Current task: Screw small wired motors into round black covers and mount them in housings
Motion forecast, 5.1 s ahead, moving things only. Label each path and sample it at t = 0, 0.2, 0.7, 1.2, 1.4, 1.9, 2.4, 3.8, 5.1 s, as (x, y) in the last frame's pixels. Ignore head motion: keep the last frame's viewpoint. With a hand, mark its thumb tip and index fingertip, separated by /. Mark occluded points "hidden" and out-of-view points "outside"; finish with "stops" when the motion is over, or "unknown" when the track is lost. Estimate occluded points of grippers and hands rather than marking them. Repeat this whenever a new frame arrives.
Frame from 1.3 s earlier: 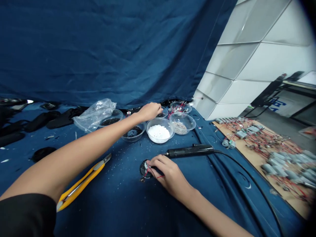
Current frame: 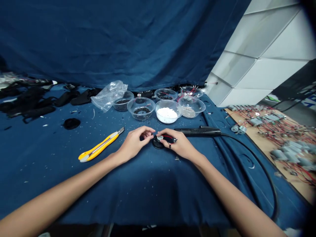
small wired motor in round black cover: (159, 142) (158, 142) (158, 144) (158, 143) (158, 143) (159, 143) (158, 142) (162, 142) (165, 141)
left hand: (152, 136)/(154, 132) (152, 137)/(153, 131) (152, 141)/(155, 141) (154, 145)/(155, 146) (154, 145)/(155, 145) (154, 149)/(154, 140) (154, 156)/(158, 152) (159, 150)/(161, 136) (118, 117)/(120, 116)
right hand: (163, 141)/(157, 137) (162, 141)/(157, 137) (161, 143)/(156, 139) (161, 143)/(157, 138) (162, 143)/(157, 139) (172, 151)/(172, 141) (166, 154)/(161, 147) (163, 149)/(162, 135) (185, 130)/(184, 128)

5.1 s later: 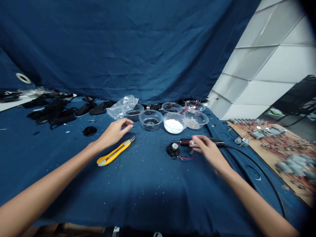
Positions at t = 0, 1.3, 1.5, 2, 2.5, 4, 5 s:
small wired motor in round black cover: (173, 149) (173, 149) (173, 149) (173, 149) (173, 149) (173, 149) (177, 144)
black corded electric screwdriver: (200, 143) (224, 132) (228, 136) (223, 140) (214, 142) (211, 142) (252, 150)
left hand: (134, 126)/(135, 125) (155, 120)/(155, 120) (157, 121)/(156, 121) (173, 137)/(171, 137) (173, 141)/(171, 144) (174, 145)/(173, 146) (184, 145)/(183, 140)
right hand: (193, 139)/(191, 138) (233, 129)/(227, 127) (240, 132)/(231, 129) (237, 137)/(227, 135) (225, 137)/(215, 136) (221, 137)/(212, 138) (278, 139)/(254, 141)

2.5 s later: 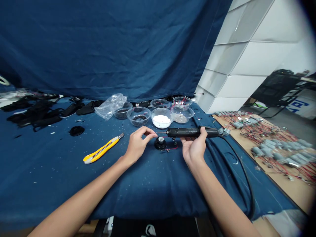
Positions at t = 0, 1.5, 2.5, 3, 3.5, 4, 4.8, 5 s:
small wired motor in round black cover: (160, 143) (160, 143) (163, 137) (167, 144) (167, 146) (167, 147) (155, 148) (154, 143)
black corded electric screwdriver: (194, 132) (192, 133) (222, 136) (234, 133) (234, 135) (236, 140) (233, 127) (230, 126)
left hand: (156, 134)/(155, 137) (157, 138)/(157, 139) (167, 137)/(168, 133) (164, 139)/(169, 134) (165, 141)/(169, 136) (167, 143)/(169, 137) (159, 153)/(163, 146) (157, 154)/(159, 147)
right hand: (203, 127)/(196, 127) (201, 127)/(194, 130) (242, 124)/(224, 128) (246, 127)/(226, 125) (236, 130)/(223, 126) (241, 135)/(224, 130) (275, 122)/(241, 116) (256, 120)/(231, 118)

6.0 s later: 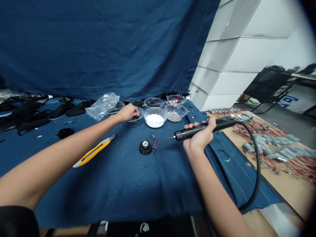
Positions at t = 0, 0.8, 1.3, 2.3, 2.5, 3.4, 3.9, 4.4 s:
small wired motor in round black cover: (145, 147) hidden hidden (148, 144) (152, 144) (153, 151) stops
black corded electric screwdriver: (203, 129) (188, 134) (185, 135) (192, 135) (202, 132) (199, 138) (192, 144) hidden
left hand: (138, 115)/(138, 116) (155, 146)/(161, 140) (154, 147)/(159, 142) (150, 147)/(150, 138) (146, 140)/(149, 135) (150, 150)/(153, 139) stops
right hand: (213, 119)/(204, 124) (198, 123)/(191, 128) (194, 123)/(188, 130) (203, 124)/(196, 129) (214, 122)/(202, 127) (222, 130)/(201, 127) (200, 136)/(191, 140) unknown

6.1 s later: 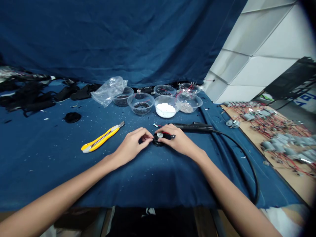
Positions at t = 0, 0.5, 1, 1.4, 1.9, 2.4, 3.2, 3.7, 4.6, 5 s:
left hand: (152, 140)/(153, 140) (154, 136)/(156, 133) (155, 136)/(152, 136) (155, 140)/(152, 139) (155, 141)/(153, 140) (152, 139)/(152, 140) (154, 145)/(154, 145) (152, 146)/(152, 142) stops
right hand: (159, 139)/(156, 135) (158, 140)/(154, 135) (157, 141)/(153, 135) (160, 141)/(153, 134) (160, 140)/(153, 134) (160, 140)/(153, 134) (159, 140)/(153, 134) (171, 143)/(165, 139) (159, 145)/(157, 141) (158, 143)/(157, 143)

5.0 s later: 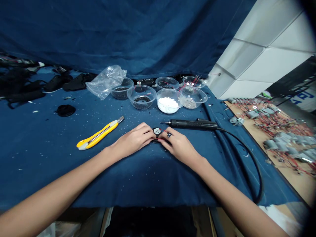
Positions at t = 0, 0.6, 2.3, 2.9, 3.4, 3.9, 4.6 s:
small wired motor in round black cover: (157, 134) (157, 135) (164, 139) stops
black corded electric screwdriver: (193, 124) (193, 124) (248, 116) (250, 115) (239, 118) (218, 119) (205, 121)
left hand: (154, 140)/(155, 139) (152, 141)/(155, 139) (205, 95)/(199, 95) unknown
right hand: (161, 140)/(159, 140) (200, 126)/(193, 134) (244, 105)/(247, 109) (246, 105)/(248, 110) (237, 109)/(240, 113) (223, 108)/(226, 112) (209, 109)/(212, 114)

